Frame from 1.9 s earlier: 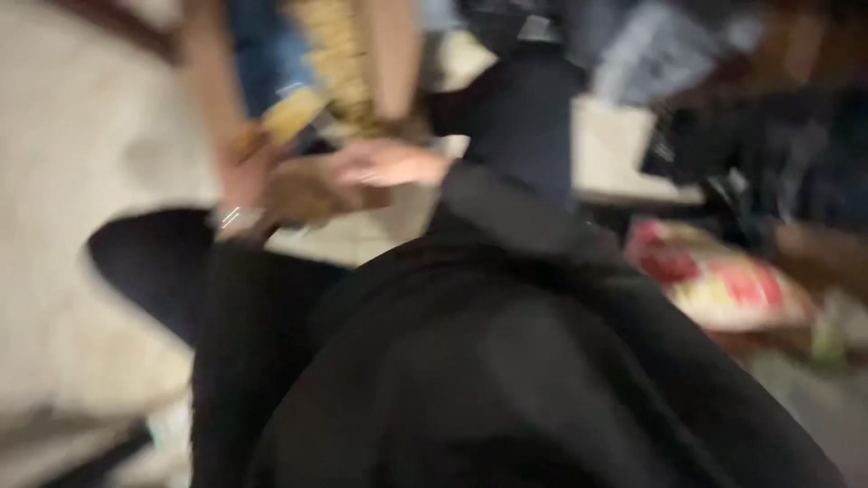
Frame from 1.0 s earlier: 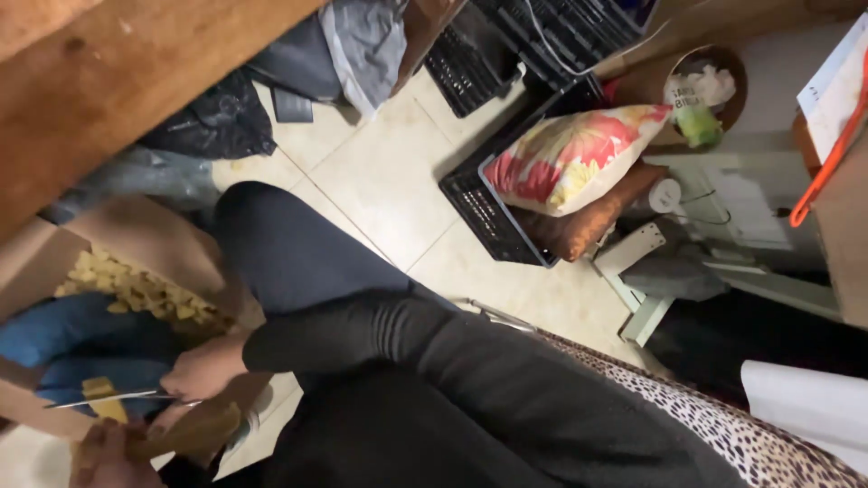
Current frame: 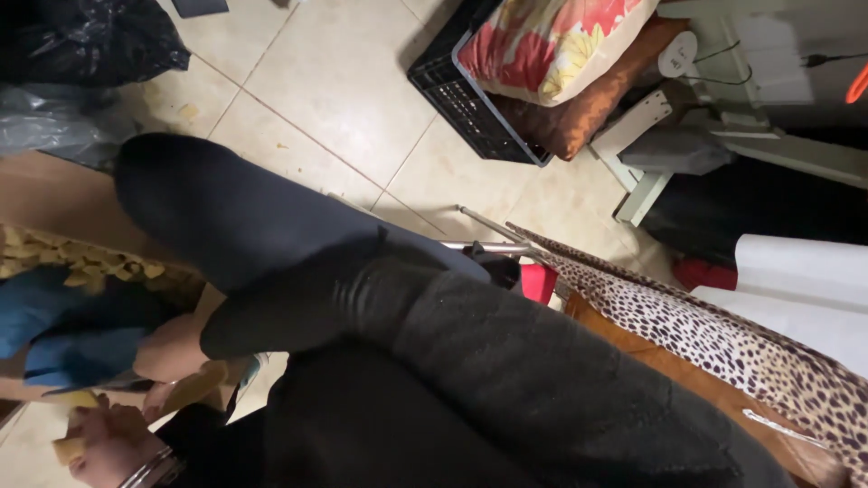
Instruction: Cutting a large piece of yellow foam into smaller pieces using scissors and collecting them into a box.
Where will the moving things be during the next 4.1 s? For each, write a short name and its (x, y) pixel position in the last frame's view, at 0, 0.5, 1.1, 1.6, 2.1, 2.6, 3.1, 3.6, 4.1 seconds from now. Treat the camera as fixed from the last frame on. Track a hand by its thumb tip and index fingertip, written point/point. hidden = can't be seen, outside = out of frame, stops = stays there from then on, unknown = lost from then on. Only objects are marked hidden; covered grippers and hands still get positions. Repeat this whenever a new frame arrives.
metal scissors: (115, 388) (104, 372) (129, 322) (625, 23) (653, 14) (683, 3) outside outside (626, 4)
narrow yellow foam strip: (129, 418) (114, 398) (147, 382) (194, 307) (208, 236) (199, 216) (220, 247) (229, 226) (232, 221)
floral pillow: (556, 41) (556, 41) (556, 41) outside outside outside outside outside outside
brown pillow: (597, 108) (597, 108) (597, 108) (597, 108) (632, 32) (621, 32) outside outside (579, 17)
black plastic crate: (477, 102) (477, 102) (477, 102) (477, 102) (477, 102) outside outside outside outside
left hand: (76, 414)/(80, 421) (77, 389)/(92, 385) (89, 366)/(94, 356) (150, 281)/(160, 287) (147, 195)/(149, 227) (151, 176)/(154, 190) (171, 210)/(175, 231) (179, 190)/(194, 201) (187, 187)/(199, 193)
right hand: (153, 407)/(173, 368) (143, 368)/(141, 347) (189, 360)/(172, 308) (576, 29)/(607, 40) outside outside outside outside (612, 33)/(626, 19)

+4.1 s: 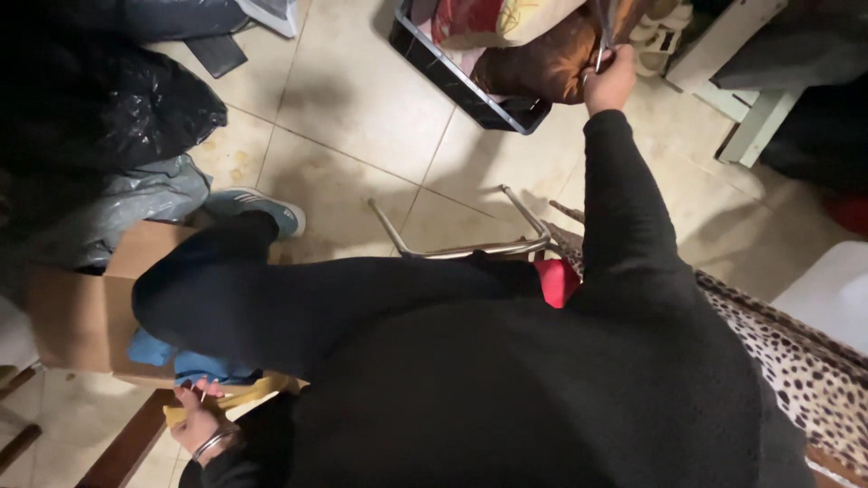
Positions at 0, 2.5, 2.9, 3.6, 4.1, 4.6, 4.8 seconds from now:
metal scissors: (604, 34) hidden hidden hidden hidden (157, 263) (229, 343)
narrow yellow foam strip: (228, 401) (184, 420) (184, 423) (218, 434) (210, 435) (135, 417) (200, 417)
floral pillow: (499, 19) (515, 76) stops
brown pillow: (549, 65) hidden hidden (674, 47) (674, 47) (674, 47) hidden
left hand: (179, 385)/(193, 385) (164, 419)/(171, 421) (168, 426)/(175, 427) (204, 437)/(213, 438) (213, 446)/(196, 448) (159, 440)/(157, 430) (212, 431)/(218, 424)

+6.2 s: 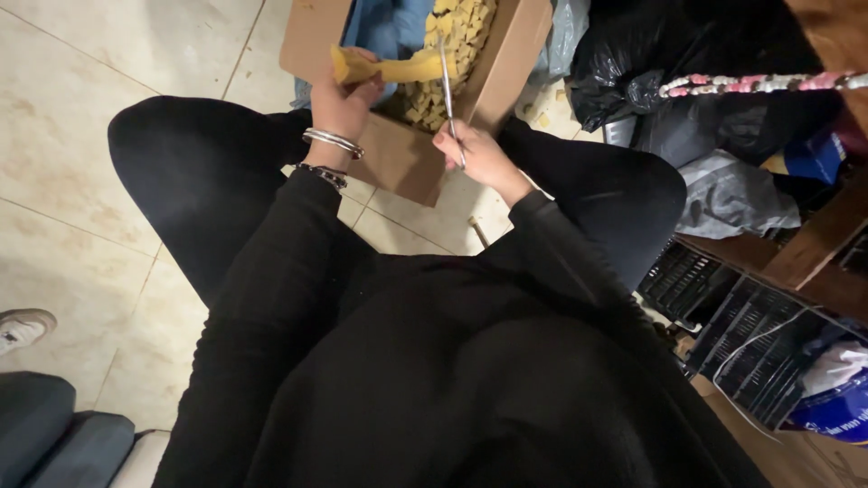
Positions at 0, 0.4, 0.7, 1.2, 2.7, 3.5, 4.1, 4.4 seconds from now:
metal scissors: (449, 103) (446, 105) (445, 124) (440, 104) (435, 108) (436, 104) (443, 102) (444, 103)
narrow yellow foam strip: (391, 69) (384, 65) (387, 71) (386, 67) (387, 65) (396, 68) (421, 75) (407, 71)
left hand: (375, 88)/(372, 62) (370, 86)/(366, 61) (379, 88)/(375, 62) (379, 80)/(374, 55) (399, 76)/(387, 58) (399, 71)/(377, 44) (417, 88)/(412, 69) (399, 78)/(390, 62)
right hand: (439, 142)/(439, 144) (436, 141)/(440, 151) (434, 165)/(451, 158) (427, 147)/(440, 157) (422, 144)/(430, 155) (424, 146)/(436, 156) (430, 140)/(433, 146) (433, 144)/(440, 159)

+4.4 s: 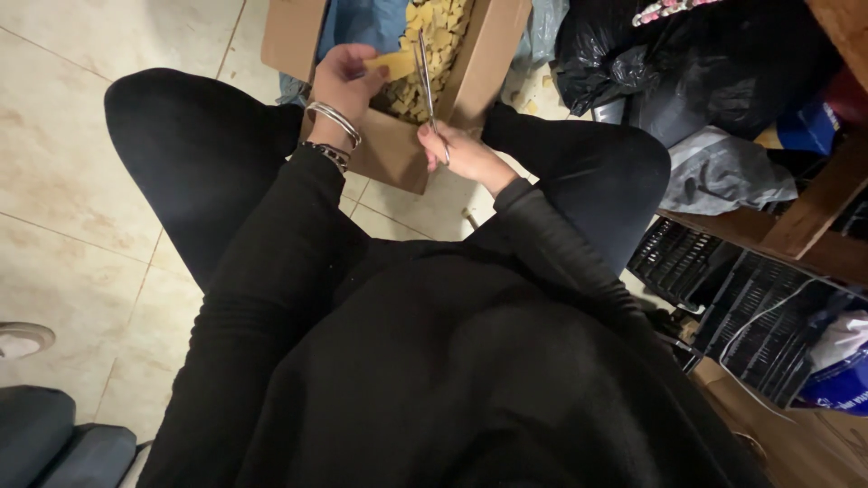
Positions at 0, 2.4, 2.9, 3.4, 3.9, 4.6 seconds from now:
metal scissors: (429, 95) (479, 55) (561, 51) (544, 61) (498, 96) (450, 79)
large yellow foam sheet: hidden outside (270, 57) (444, 39) (363, 6) (353, 4)
left hand: (383, 72)/(374, 57) outside (136, 144)/(146, 128) (415, 88)/(411, 84) (421, 42)/(422, 61) (425, 47)/(429, 56)
right hand: (419, 136)/(427, 152) (459, 102)/(467, 100) (491, 106)/(497, 77) (486, 96)/(500, 96) (469, 139)/(470, 129) (422, 138)/(444, 137)

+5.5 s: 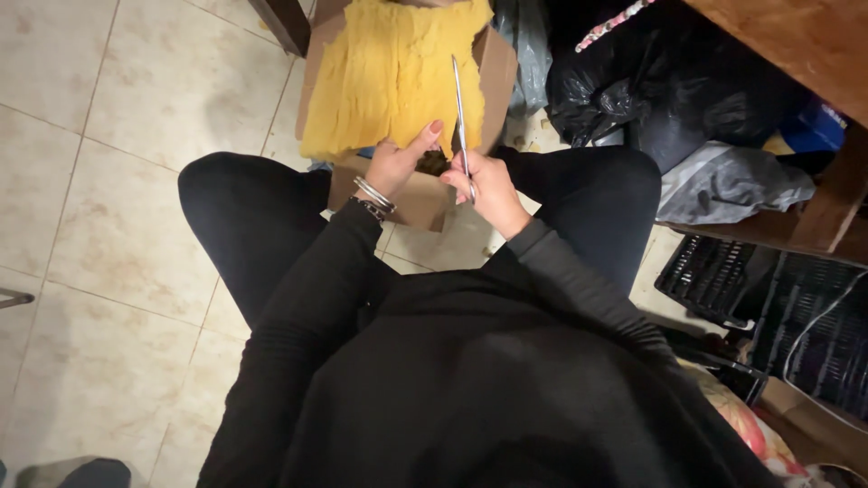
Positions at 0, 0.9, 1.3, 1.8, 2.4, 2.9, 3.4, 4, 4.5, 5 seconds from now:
metal scissors: (461, 127) (485, 114) (471, 130) (470, 144) (477, 156) (496, 132) (472, 134) (454, 135) (456, 133) (463, 142)
large yellow foam sheet: (393, 75) (411, 85) (432, 119) (427, 164) (426, 151) (369, 150) (361, 174) stops
ragged yellow foam strip: hidden (507, 93) (483, 97) (486, 131) (480, 75) (437, 52) (416, 102) (395, 109) (406, 119) (397, 114)
left hand: (447, 118)/(441, 145) (402, 119)/(400, 139) (416, 99)/(401, 30) (439, 126)/(461, 109) (425, 120)/(432, 88) (354, 67)/(372, 57) (353, 106)/(365, 102) (335, 118)/(354, 105) (354, 125)/(374, 121) (356, 120)/(368, 113)
right hand: (441, 175)/(458, 182) (464, 158)/(491, 158) (465, 177)/(497, 159) (478, 196)/(481, 150) (486, 210)/(497, 183) (487, 176)/(487, 170) (460, 169)/(470, 169) (449, 170)/(455, 178) stops

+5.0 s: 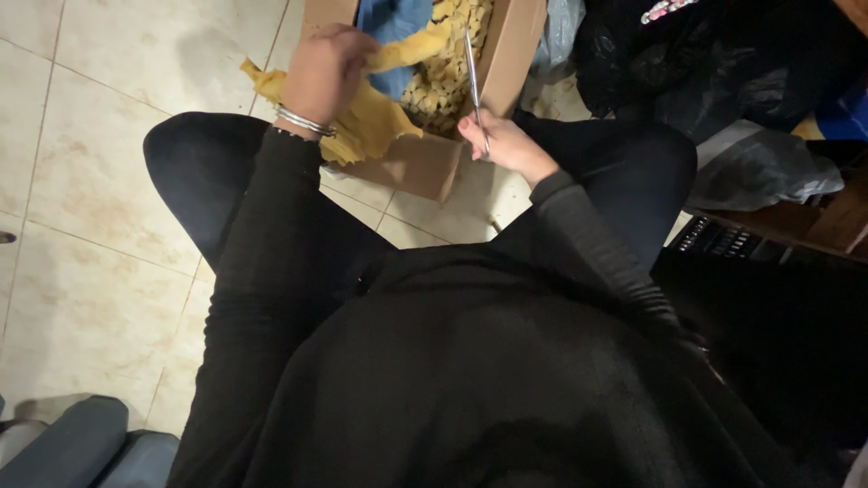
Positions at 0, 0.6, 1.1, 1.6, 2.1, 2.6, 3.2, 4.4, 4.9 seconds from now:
metal scissors: (475, 92) (467, 96) (464, 98) (464, 93) (468, 104) (459, 108) (460, 110) (453, 110) (451, 110)
ragged yellow foam strip: (404, 52) (421, 58) (407, 56) (422, 77) (414, 66) (419, 75) (414, 74) (413, 77) (414, 81)
left hand: (357, 56)/(371, 49) (363, 60)/(379, 61) (355, 59)/(372, 54) (380, 77)/(393, 72) (370, 64)/(383, 63) (382, 71)/(392, 68) (379, 70)/(384, 67) (376, 67)/(390, 69) (382, 81)/(392, 76)
right hand: (460, 122)/(467, 134) (449, 135)/(478, 133) (453, 133)/(460, 141) (456, 127)/(457, 136) (454, 138)/(474, 144) (443, 149)/(475, 144) (456, 138)/(456, 159) (439, 155)/(469, 149) (446, 141)/(448, 157)

